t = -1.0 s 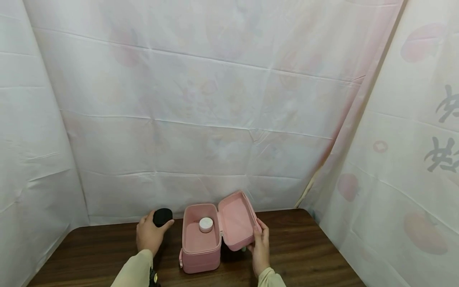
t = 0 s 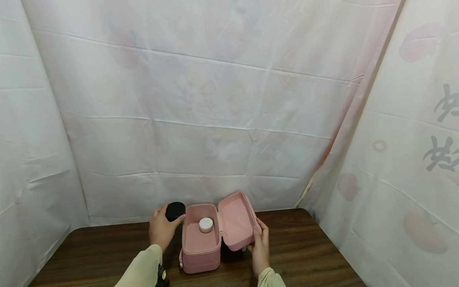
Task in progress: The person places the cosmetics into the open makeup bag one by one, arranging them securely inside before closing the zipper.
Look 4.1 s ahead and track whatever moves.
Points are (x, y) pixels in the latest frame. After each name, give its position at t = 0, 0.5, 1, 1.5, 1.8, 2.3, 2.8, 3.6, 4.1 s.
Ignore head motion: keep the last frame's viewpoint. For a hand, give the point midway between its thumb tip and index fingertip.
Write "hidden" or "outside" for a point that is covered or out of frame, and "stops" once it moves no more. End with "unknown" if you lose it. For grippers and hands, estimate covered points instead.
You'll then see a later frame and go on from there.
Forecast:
jar with black lid: (175, 212) (185, 213) (193, 214) (200, 215) (202, 216) (206, 219) (208, 222) (210, 227) (210, 229)
left hand: (174, 210) (185, 211) (194, 213) (200, 214) (202, 215) (204, 219) (206, 224) (207, 229) (208, 232)

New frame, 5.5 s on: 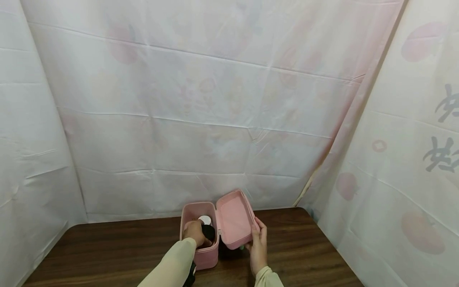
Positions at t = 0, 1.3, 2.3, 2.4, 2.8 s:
pink makeup bag: (212, 234) (211, 234) (206, 235) (205, 236) (197, 238)
jar with black lid: (208, 233) (205, 236) (198, 240) (197, 240) (192, 242)
left hand: (205, 236) (189, 209) (170, 220) (167, 223) (159, 232)
right hand: (254, 222) (254, 222) (247, 214) (246, 214) (232, 222)

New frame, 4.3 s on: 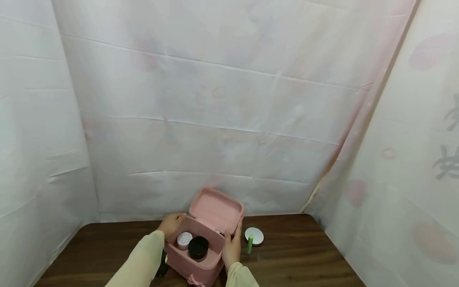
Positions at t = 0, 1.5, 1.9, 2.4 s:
right hand: (234, 225) (228, 217) (229, 224) (222, 250)

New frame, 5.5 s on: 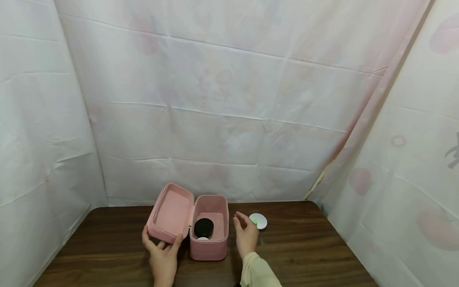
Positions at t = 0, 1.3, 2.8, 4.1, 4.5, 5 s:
right hand: (234, 217) (255, 226) (252, 230) (253, 228) (253, 226) (253, 220)

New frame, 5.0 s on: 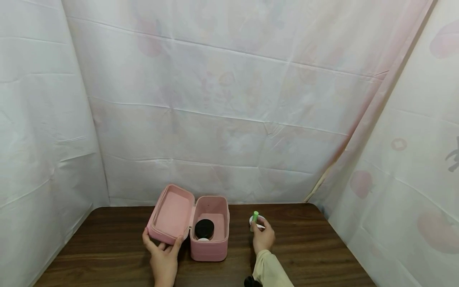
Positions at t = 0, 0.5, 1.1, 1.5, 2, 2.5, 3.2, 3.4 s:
green lip balm tube: (254, 220) (253, 215) (250, 207) (244, 205) (237, 206) (231, 206) (222, 208) (221, 211)
right hand: (253, 222) (252, 216) (248, 208) (243, 206) (236, 207) (229, 207) (220, 210) (218, 213)

